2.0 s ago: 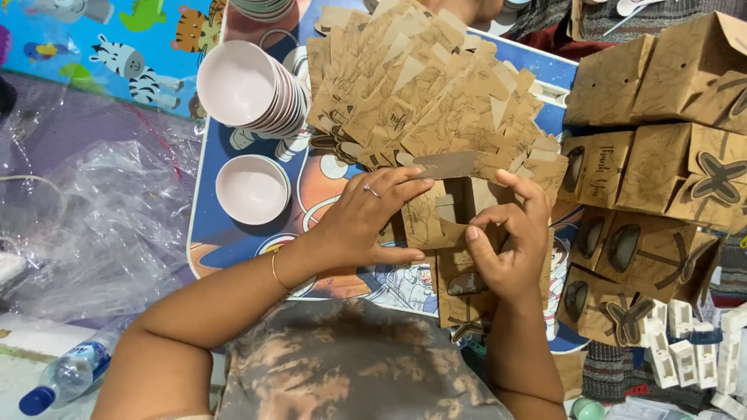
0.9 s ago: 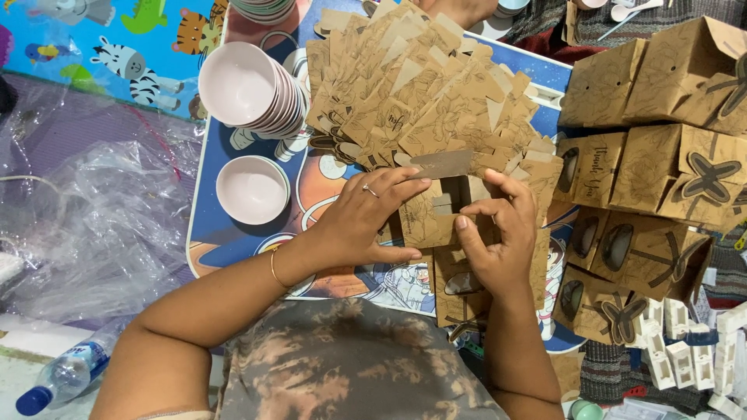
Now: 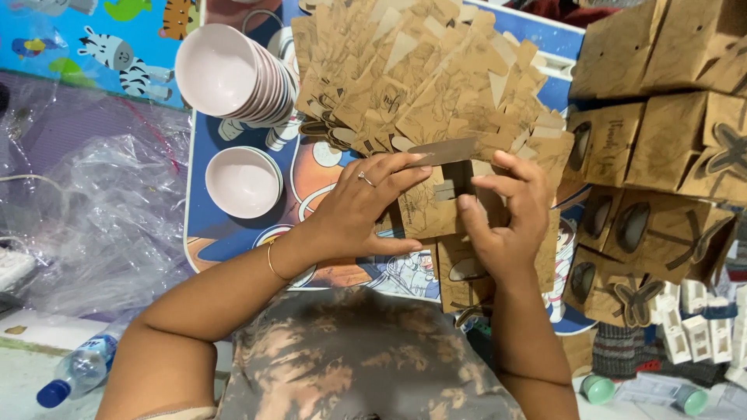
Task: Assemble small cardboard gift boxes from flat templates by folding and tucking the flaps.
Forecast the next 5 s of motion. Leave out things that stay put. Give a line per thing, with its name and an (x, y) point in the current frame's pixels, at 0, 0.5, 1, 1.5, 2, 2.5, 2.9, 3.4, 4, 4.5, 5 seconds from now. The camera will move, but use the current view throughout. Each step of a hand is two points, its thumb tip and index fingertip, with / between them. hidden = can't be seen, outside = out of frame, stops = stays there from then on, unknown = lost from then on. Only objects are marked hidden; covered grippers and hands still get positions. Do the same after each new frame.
brown cardboard gift box: (444, 198) (443, 201) (441, 201) (442, 200) (442, 198) (445, 197) (440, 197) (425, 184) (448, 218) (429, 202) (433, 200)
left hand: (422, 252)/(428, 172) (422, 249)/(424, 168) (423, 252)/(425, 160) (423, 251)/(436, 179) (425, 251)/(435, 177) (426, 250)/(437, 179) (427, 244)/(435, 176) (358, 164)/(403, 178) (423, 276)/(434, 222) (419, 242)/(426, 199) (416, 243)/(402, 167)
right hand: (462, 193)/(476, 181) (461, 205)/(468, 204) (461, 204)/(479, 183) (446, 214)/(461, 190) (439, 210)/(450, 192) (447, 194)/(453, 192) (466, 200)/(469, 189) (531, 224)/(545, 171) (485, 243)/(512, 258) (438, 248)/(455, 209) (452, 227)/(485, 194)

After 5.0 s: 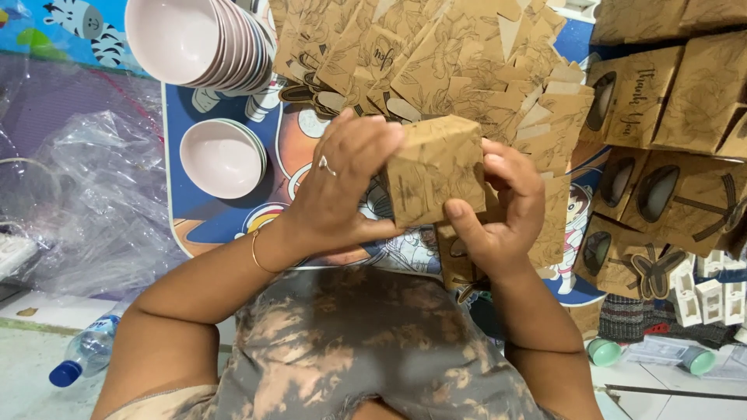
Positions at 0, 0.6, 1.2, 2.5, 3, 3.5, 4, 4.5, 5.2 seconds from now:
brown cardboard gift box: (434, 171) (449, 180) (446, 176) (397, 166) (434, 189) (429, 182) (417, 171) (411, 172) (413, 192)
left hand: (417, 219)/(397, 135) (419, 243)/(420, 190) (421, 235)/(427, 181) (335, 141)/(376, 118) (403, 209)/(388, 123) (376, 175)/(384, 113) (360, 171)/(365, 87) (374, 158)/(348, 128) (380, 166)/(344, 183)
right hand: (455, 201)/(492, 163) (455, 203)/(504, 168) (458, 195)/(469, 171) (437, 220)/(495, 171) (478, 177)/(479, 165) (435, 202)/(507, 124) (453, 199)/(504, 114) (464, 168)/(481, 169) (464, 184)/(476, 209)

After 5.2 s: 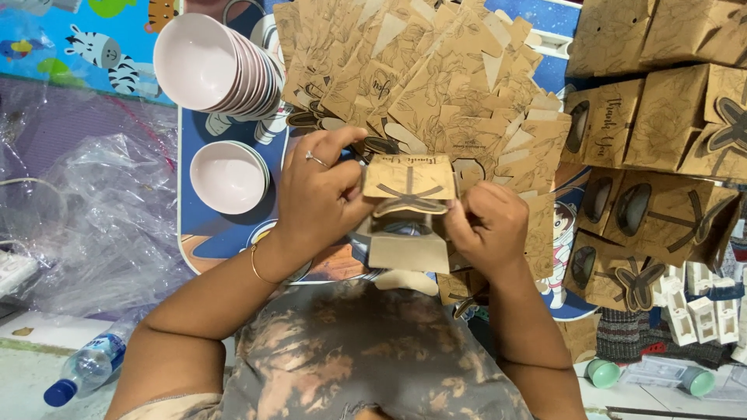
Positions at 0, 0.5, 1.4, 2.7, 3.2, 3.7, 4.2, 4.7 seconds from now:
brown cardboard gift box: (409, 208) (416, 212) (399, 221) (418, 211) (423, 206) (442, 196) (427, 200) (428, 204)
small pink bowl: (226, 177) (226, 177) (226, 177) (226, 177) (226, 177) (226, 177) (252, 196) outside
left hand: (377, 182)/(344, 198) (381, 191)/(365, 202) (373, 169)/(363, 148) (396, 267)/(423, 162) (401, 251)/(408, 157) (416, 220)/(410, 160) (408, 188)/(415, 155) (408, 252)/(410, 152)
right hand: (456, 200)/(468, 224) (445, 204)/(469, 229) (415, 202)/(421, 180) (439, 189)/(444, 159) (414, 183)/(423, 130) (258, 219)/(261, 202) (256, 226)/(275, 214) outside

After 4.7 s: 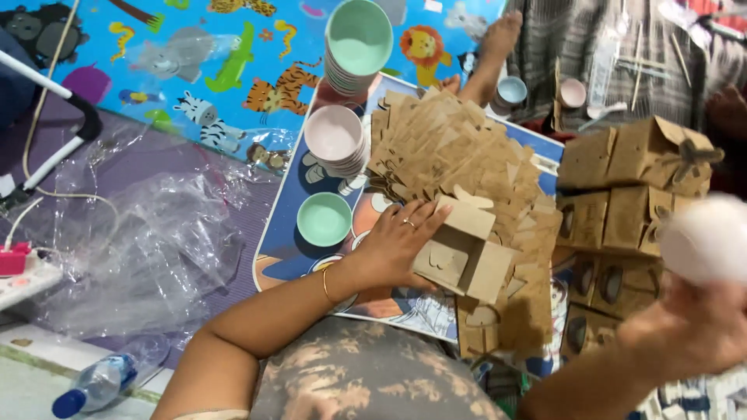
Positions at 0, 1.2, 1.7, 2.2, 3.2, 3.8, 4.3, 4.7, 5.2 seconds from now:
brown cardboard gift box: (455, 251) (446, 240) stops
small pink bowl: (707, 240) (506, 237) (445, 239) stops
left hand: (431, 294)/(447, 207) (426, 286)/(438, 194) (436, 276)/(439, 188) (424, 257)/(443, 194) (424, 217)/(430, 185) (412, 201)/(424, 181) (411, 203)/(423, 183) (400, 219)/(419, 190) (417, 221)/(428, 212)
right hand: (693, 276)/(695, 284) (496, 276)/(498, 262) (468, 270)/(467, 250) (482, 242)/(486, 234) (510, 241)/(519, 227) (530, 238)/(529, 226) (525, 239)/(527, 228) (519, 240)/(524, 228) (515, 239)/(522, 228)

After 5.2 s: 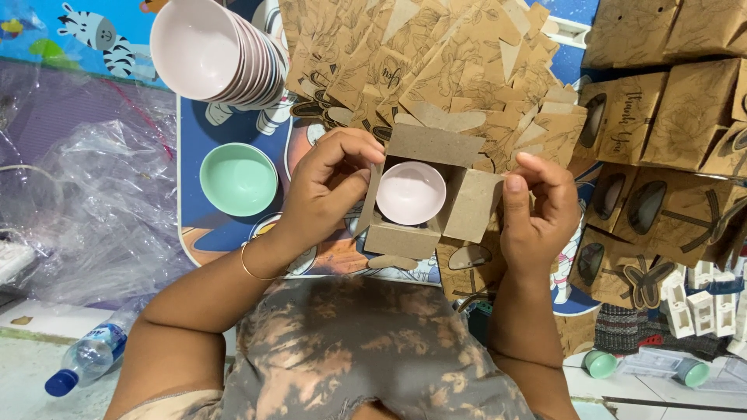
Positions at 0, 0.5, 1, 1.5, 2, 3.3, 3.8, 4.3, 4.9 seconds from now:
left hand: (370, 172)/(383, 160) (372, 172)/(383, 160) (366, 168)/(378, 154) (364, 165)/(377, 150) (365, 166)/(378, 150) (369, 167)/(379, 155) (372, 171)/(384, 157) (371, 183)/(388, 162) (359, 176)/(376, 136)
right hand: (512, 174)/(523, 155) (510, 172)/(522, 154) (508, 173)/(519, 156) (506, 174)/(515, 155) (493, 175)/(500, 159) (490, 174)/(494, 159) (481, 179)/(484, 166) (491, 181)/(505, 161) (490, 175)/(509, 156)

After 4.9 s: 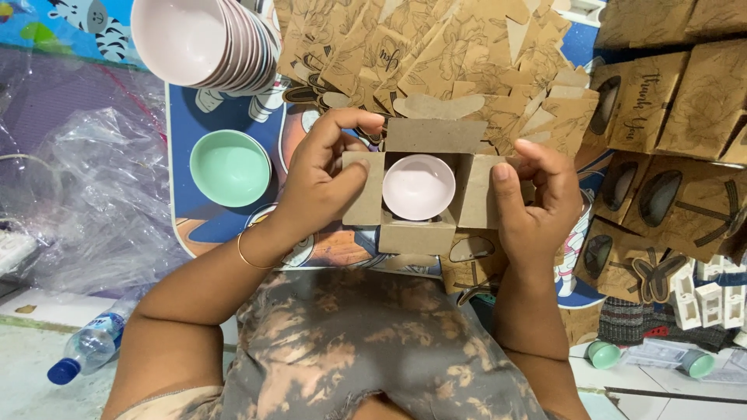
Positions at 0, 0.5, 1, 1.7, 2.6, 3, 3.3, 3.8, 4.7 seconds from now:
brown cardboard gift box: (423, 187) (417, 185) (421, 186) (418, 187) (406, 196) (412, 188) (415, 190) (419, 182) (428, 188)
left hand: (361, 165)/(379, 122) (363, 160)/(373, 122) (368, 175)/(378, 126) (392, 186)/(387, 105) (377, 168)/(372, 142) (383, 171)/(381, 146) (386, 180)/(369, 138) (410, 219)/(408, 163) (407, 201)/(405, 187)
right hand: (499, 164)/(520, 143) (503, 165)/(522, 144) (501, 189)/(516, 160) (444, 189)/(496, 130) (425, 240)/(419, 199) (433, 207)/(443, 188) (430, 205)/(440, 193) (435, 198)/(445, 190) (468, 192)/(516, 146)

